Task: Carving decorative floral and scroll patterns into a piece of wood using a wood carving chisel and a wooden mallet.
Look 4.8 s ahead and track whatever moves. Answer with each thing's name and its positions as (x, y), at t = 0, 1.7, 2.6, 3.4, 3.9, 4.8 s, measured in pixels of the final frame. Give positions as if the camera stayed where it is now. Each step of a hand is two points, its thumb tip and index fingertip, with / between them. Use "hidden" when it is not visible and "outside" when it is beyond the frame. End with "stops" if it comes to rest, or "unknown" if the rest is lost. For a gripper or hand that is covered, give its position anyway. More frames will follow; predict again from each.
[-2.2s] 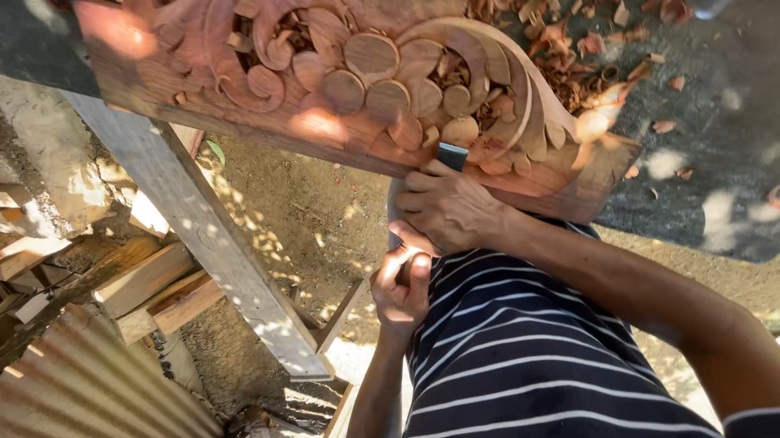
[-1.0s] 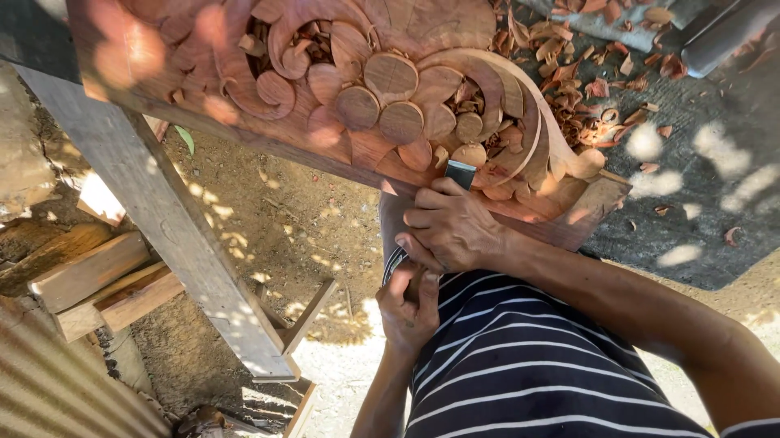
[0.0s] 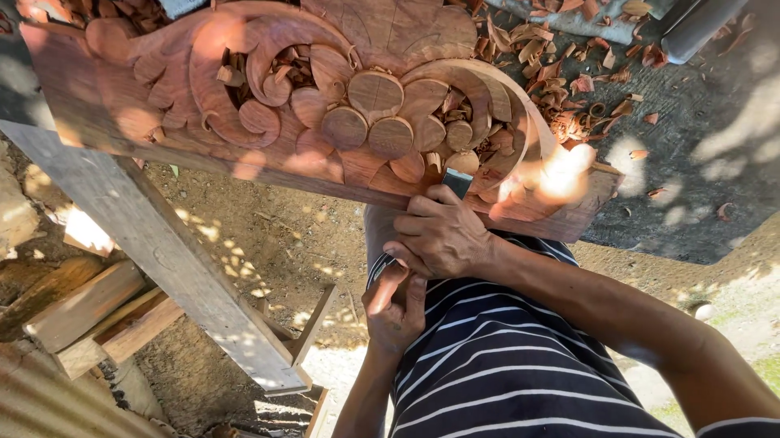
wide carving chisel with pale wooden handle: (427, 236) (428, 286) (434, 350) (490, 261) (387, 184) (462, 206)
left hand: (419, 272)/(411, 264) outside/(294, 418) (409, 396)/(422, 328) (449, 310)/(460, 265) (355, 226)/(368, 194) (275, 152)/(267, 101)
right hand: (386, 253)/(408, 248) (445, 264)/(446, 273) (409, 368)/(431, 324) (480, 328)/(487, 265) (372, 252)/(379, 188) (443, 234)/(467, 191)

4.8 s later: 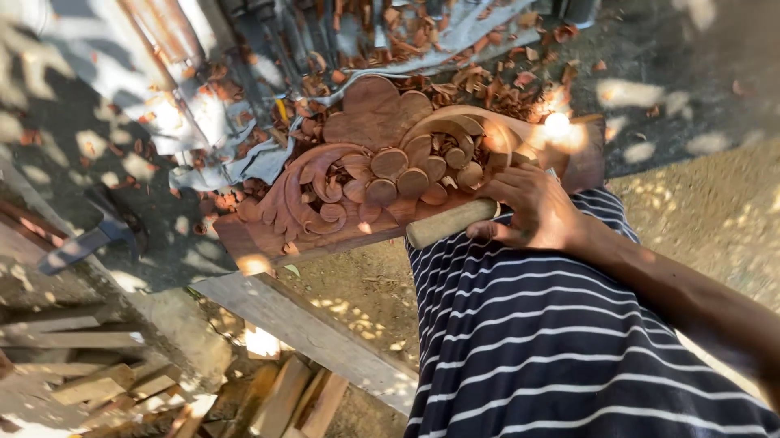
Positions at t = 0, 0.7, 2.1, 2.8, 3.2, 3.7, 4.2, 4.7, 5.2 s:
wide carving chisel with pale wooden handle: (481, 209) (487, 219) (503, 34) (505, 48) (505, 53) (506, 49) (516, 41) (497, 50) (510, 39)
left hand: (347, 232)/(331, 205) (313, 188)/(276, 165) (524, 17)/(535, 9) (525, 37)/(528, 26) (516, 51)/(520, 17) (523, 48)/(528, 38) (520, 50)/(523, 8) (506, 54)/(506, 20) (508, 53)/(508, 5)
right hand: (475, 235)/(483, 197) (477, 244)/(488, 203) (537, 40)/(501, 34) (523, 44)/(503, 48) (518, 53)/(502, 68) (528, 42)/(513, 39) (494, 71)/(483, 66) (506, 57)/(494, 48) (513, 56)/(498, 35)

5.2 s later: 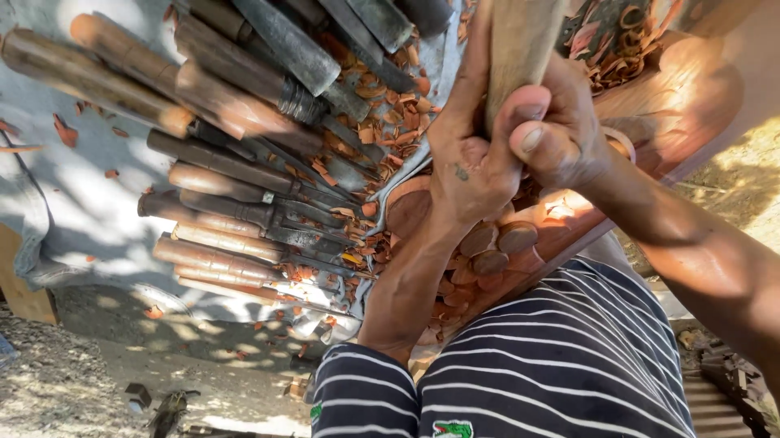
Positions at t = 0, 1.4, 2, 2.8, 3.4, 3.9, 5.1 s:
wide carving chisel with pale wooden handle: (514, 79) (707, 310) (753, 357) (756, 376) (641, 265) (592, 339) (490, 253)
left hand: (526, 105)/(478, 32) (738, 315)/(706, 302) outside/(751, 351) outside/(739, 364) (488, 337)/(468, 314) (563, 317)/(548, 287) (480, 295)/(459, 261)
right hand: (539, 129)/(491, 62) outside outside outside/(695, 368) (645, 300)/(623, 265) (592, 366)/(582, 323) (466, 273)/(497, 263)

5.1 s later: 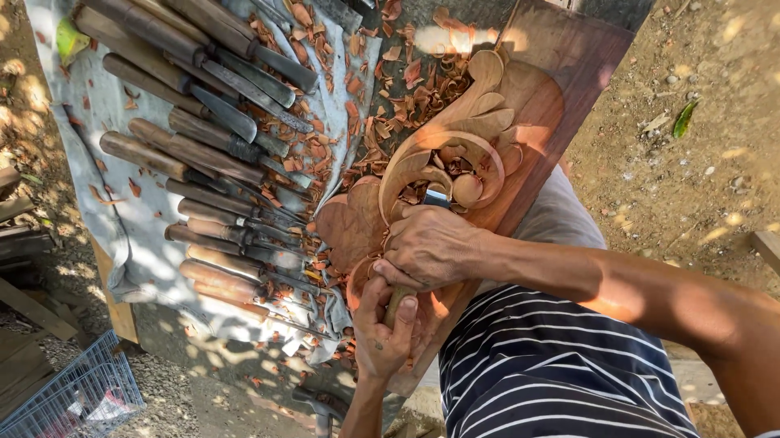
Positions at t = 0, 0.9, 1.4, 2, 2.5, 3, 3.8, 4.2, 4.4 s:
wide carving chisel with pale wooden handle: (414, 258) (427, 248) (417, 271) (414, 269) (417, 261) (417, 264) (424, 257) (434, 266) (434, 264)
left hand: (409, 299)/(396, 270) (401, 354)/(398, 353) (413, 317)/(409, 293) (413, 310)/(404, 290) (421, 299)/(415, 288) (416, 311)/(412, 297) (433, 299)/(426, 295) (440, 316)/(435, 311) (437, 305)/(436, 298)
right hand: (379, 271)/(420, 267) (395, 256)/(431, 247) (399, 307)/(415, 274) (403, 297)/(415, 273) (394, 286)/(419, 265) (404, 299)/(420, 273) (398, 270)/(422, 268) (412, 294)/(430, 278) (409, 287)/(433, 271)

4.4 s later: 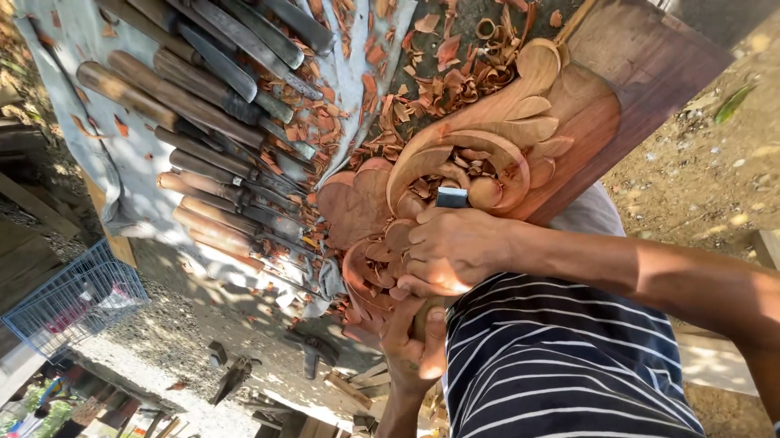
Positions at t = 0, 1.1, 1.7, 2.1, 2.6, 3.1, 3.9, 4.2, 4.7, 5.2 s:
wide carving chisel with pale wooden handle: (439, 263) (440, 265) (446, 288) (452, 280) (460, 279) (455, 268) (463, 278) (461, 262) (455, 260) (453, 260)
left hand: (435, 307)/(436, 295) (443, 304)/(437, 289) (450, 347)/(438, 363) (447, 365)/(447, 380) (463, 365)/(469, 380) (482, 361)/(487, 374) (471, 320)/(469, 304) (468, 304)/(468, 300) (464, 300)/(465, 301) (460, 301)/(458, 300)
right hand: (409, 286)/(436, 270) (412, 279)/(443, 267) (415, 271)/(444, 266) (422, 272)/(454, 264) (428, 265)/(457, 260) (432, 264)/(462, 250) (453, 313)/(476, 277) (431, 285)/(451, 265) (426, 280)/(454, 265) (425, 279)/(460, 266)

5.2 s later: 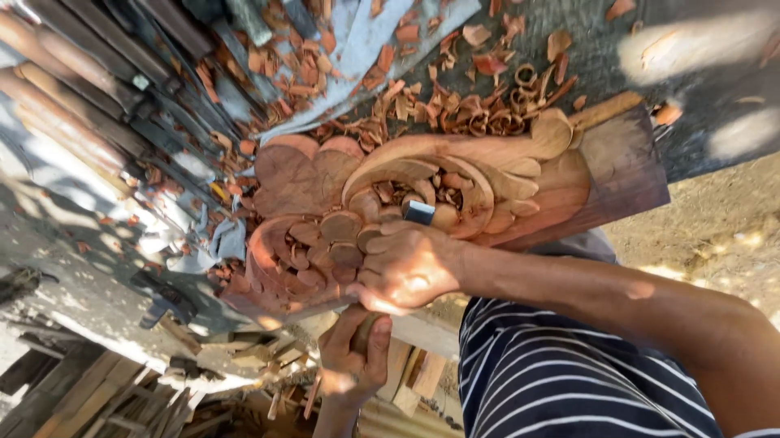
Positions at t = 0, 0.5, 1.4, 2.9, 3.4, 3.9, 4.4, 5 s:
wide carving chisel with pale wooden handle: (390, 274) (400, 269) (417, 283) (536, 385) (451, 368) (449, 349) (476, 290) (476, 288)
left hand: (385, 316)/(379, 313) (399, 321)/(396, 313) (428, 322)/(423, 317) outside/(510, 416) (458, 401)/(442, 365) (439, 402)/(445, 350) (515, 328)/(512, 305) (509, 327)/(514, 308)
right hand: (359, 288)/(396, 282) (369, 292)/(390, 283) (378, 293)/(415, 287) (510, 373)/(523, 349) (438, 398)/(439, 353) (442, 368)/(467, 336) (480, 341)/(479, 303) (466, 317)/(479, 295)

